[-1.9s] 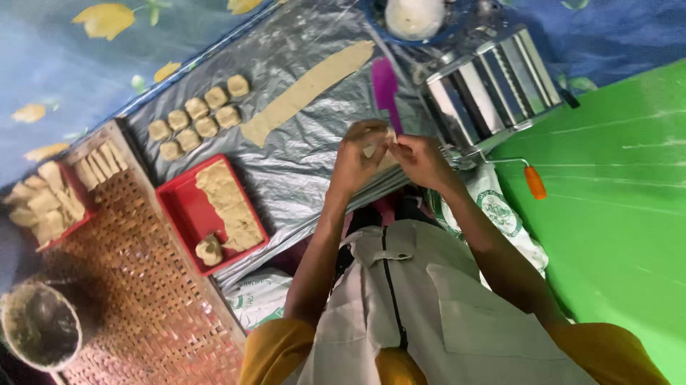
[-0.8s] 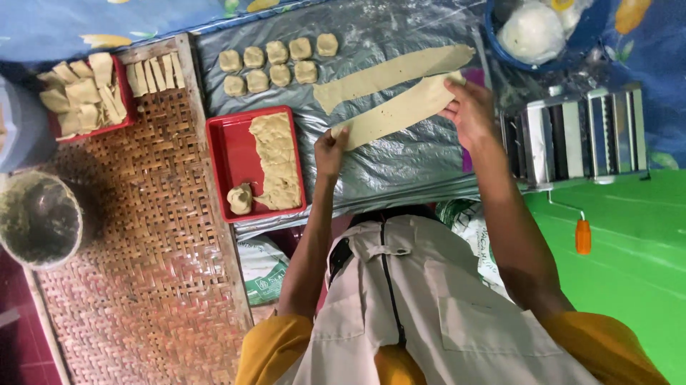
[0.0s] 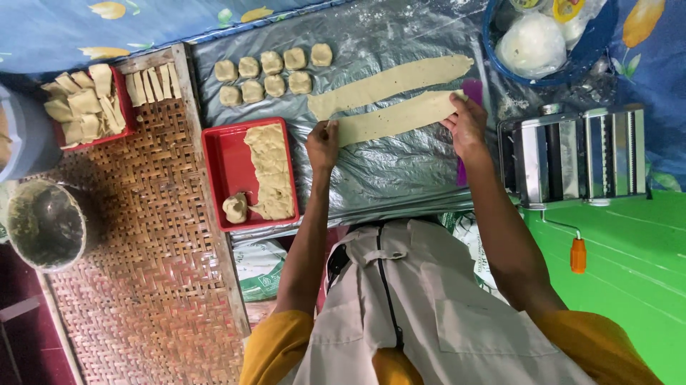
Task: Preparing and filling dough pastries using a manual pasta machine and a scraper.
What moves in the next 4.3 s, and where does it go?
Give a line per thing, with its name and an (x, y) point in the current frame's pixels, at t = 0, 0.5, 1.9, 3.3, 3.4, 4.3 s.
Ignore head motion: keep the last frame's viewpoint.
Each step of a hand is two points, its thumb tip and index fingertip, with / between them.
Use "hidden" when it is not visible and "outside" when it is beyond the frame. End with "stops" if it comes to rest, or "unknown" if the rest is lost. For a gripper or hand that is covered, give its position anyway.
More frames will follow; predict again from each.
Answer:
flat dough strip: (394, 119) (395, 118) (380, 121) stops
purple plastic scraper: (473, 94) (473, 94) (465, 115) (453, 100) (455, 99) (490, 114)
left hand: (335, 124)/(335, 125) (334, 130)/(329, 130) (419, 131)/(426, 118) (439, 132)/(441, 107) (439, 131)/(442, 108) (444, 118)/(448, 112)
right hand: (453, 93)/(454, 95) (461, 92)/(466, 93) (455, 143)/(462, 135) (446, 135)/(459, 117) (448, 130)/(456, 122) (472, 146)/(469, 148)

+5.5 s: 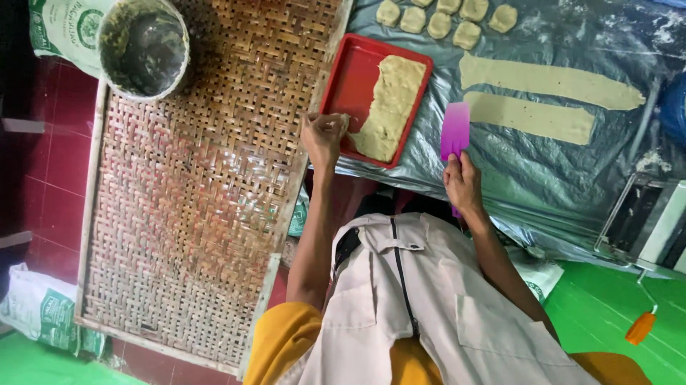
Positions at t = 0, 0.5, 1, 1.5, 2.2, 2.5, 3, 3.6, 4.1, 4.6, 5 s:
purple plastic scraper: (456, 134) (471, 121) (468, 107) (467, 106) (461, 129) (468, 155) (480, 152) (435, 121) (481, 95) (473, 74) (470, 73)
left hand: (339, 123)/(339, 119) (335, 124)/(329, 116) (391, 125)/(368, 106) (459, 122)/(467, 100) (462, 120)/(465, 101) (462, 122)/(465, 108) (427, 113)/(424, 111) (337, 132)/(332, 124) (383, 102)/(364, 86) (466, 102)/(467, 78) (464, 102)/(468, 79)
right hand: (453, 155)/(448, 172) (462, 143)/(462, 148) (464, 131)/(464, 137) (458, 137)/(463, 137) (451, 157)/(460, 156) (459, 177)/(459, 183) (473, 171)/(470, 180) (434, 146)/(435, 155) (474, 117)/(471, 127) (466, 99)/(469, 106) (463, 104)/(467, 103)

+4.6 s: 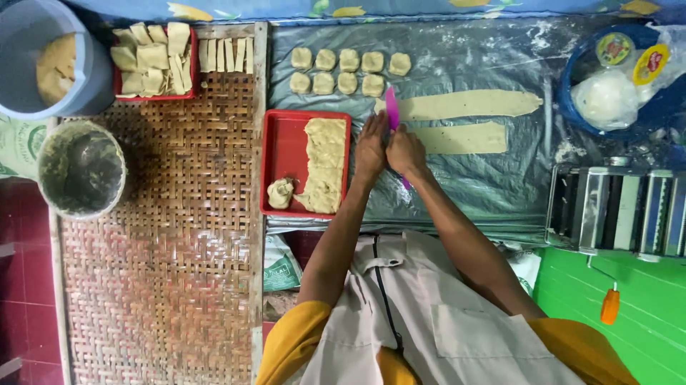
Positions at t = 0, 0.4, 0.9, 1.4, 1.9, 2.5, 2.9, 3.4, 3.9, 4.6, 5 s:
purple plastic scraper: (392, 111) (390, 111) (390, 115) (393, 134) (395, 165) (393, 163) (399, 160) (401, 160) (396, 160) (324, 176) (326, 183)
small dough trimming: hidden hidden (382, 107) (382, 107) (378, 110) (374, 111) (378, 110) (377, 113) (361, 135) (273, 188) hidden
left hand: (393, 137)/(388, 116) (391, 137)/(389, 117) (389, 138)/(390, 117) (386, 134)/(389, 118) (382, 129)/(382, 126) (372, 120)/(377, 114) (378, 110)/(382, 106) (376, 122)/(381, 113) (367, 130)/(371, 124) (271, 195)/(271, 188) (289, 189)/(279, 184)
right hand: (393, 134)/(398, 138) (391, 138)/(396, 136) (389, 146)/(398, 139) (390, 165)/(399, 158) (399, 187)/(405, 192) (396, 184)/(401, 188) (401, 179)/(405, 185) (405, 181)/(406, 186) (399, 180)/(402, 184) (335, 195)/(339, 202) (337, 202)/(340, 210)

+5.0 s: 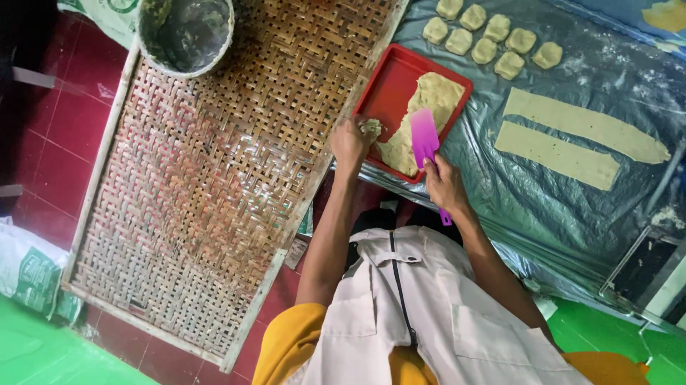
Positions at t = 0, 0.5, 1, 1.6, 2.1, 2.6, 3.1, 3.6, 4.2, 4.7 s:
purple plastic scraper: (423, 139) (447, 145) (582, 168) (617, 148) (604, 143) (592, 144) (600, 153) (623, 177) (642, 174) (643, 175)
small dough trimming: hidden hidden hidden (658, 147) (658, 147) (658, 147) (658, 147) (658, 147) (649, 142) (641, 138)
left hand: (371, 133)/(362, 124) (365, 134)/(366, 120) (508, 134)/(514, 126) (575, 174)/(586, 168) (567, 179)/(583, 166) (562, 176)/(576, 159) (577, 170)/(597, 155) (597, 153)/(619, 144) (605, 153)/(629, 136) (636, 153)/(643, 149)
right hand: (427, 162)/(423, 172) (446, 170)/(443, 177) (563, 187)/(552, 196) (601, 169)/(595, 174) (583, 167)/(588, 169) (566, 171)/(581, 169) (574, 180)/(583, 181) (607, 200)/(594, 205) (630, 192)/(610, 201) (628, 193)/(611, 199)

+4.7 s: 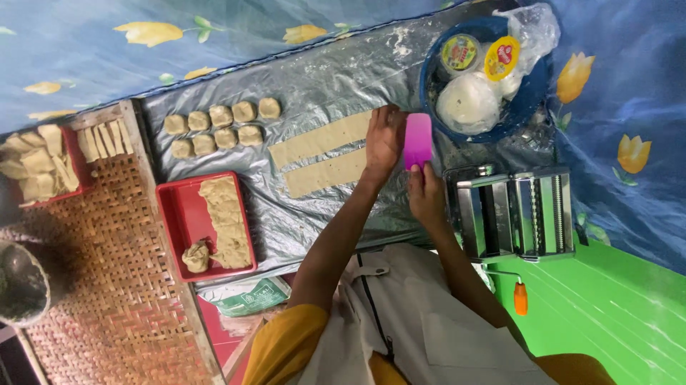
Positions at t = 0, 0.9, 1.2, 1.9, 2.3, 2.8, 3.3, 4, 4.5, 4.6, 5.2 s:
purple plastic scraper: (418, 143) (302, 192) (265, 214) (243, 228) (238, 238) (240, 237) (269, 225) (329, 194) (341, 187) (340, 187) (300, 198)
small dough trimming: (392, 115) (255, 219) (211, 242) hidden hidden hidden hidden hidden hidden hidden hidden
left hand: (405, 124)/(408, 118) (264, 218)/(259, 208) (220, 234)/(214, 228) (204, 246)/(199, 236) (201, 248)/(203, 237) (204, 248)/(197, 242) (204, 245)/(198, 236) (297, 184)/(296, 173) (289, 186)/(292, 181) (291, 187)/(290, 176) (208, 248)/(201, 247)
right hand: (414, 169)/(412, 177) (308, 213)/(314, 228) (274, 235)/(281, 250) (255, 248)/(263, 257) (248, 257)/(257, 266) (250, 257)/(260, 266) (278, 245)/(283, 255) (334, 216)/(333, 226) (347, 208)/(346, 219) (345, 209)/(345, 221) (311, 219)/(315, 230)

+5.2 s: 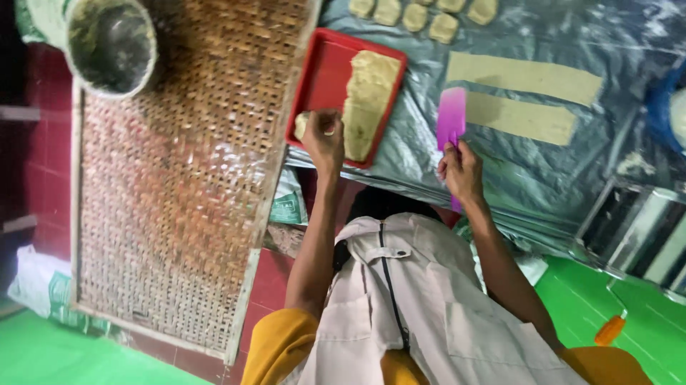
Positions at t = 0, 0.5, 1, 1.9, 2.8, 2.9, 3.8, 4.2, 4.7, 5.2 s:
purple plastic scraper: (451, 120) (406, 123) (401, 126) (410, 132) (419, 137) (418, 138) (410, 118) (407, 118) (410, 114) (412, 110)
left hand: (338, 119)/(335, 113) (315, 125)/(315, 110) (315, 116)/(316, 108) (326, 116)/(324, 107) (319, 112)/(317, 108) (320, 111)/(319, 107) (413, 131)/(411, 113) (417, 126)/(414, 119) (419, 129)/(417, 123) (421, 119)/(419, 114)
right hand: (449, 145)/(443, 158) (407, 148)/(404, 164) (401, 150)/(399, 166) (407, 156)/(405, 171) (415, 160)/(411, 172) (413, 162)/(414, 168) (415, 149)/(421, 139) (411, 144)/(408, 138) (470, 40)/(487, 17) (473, 25)/(489, 5)

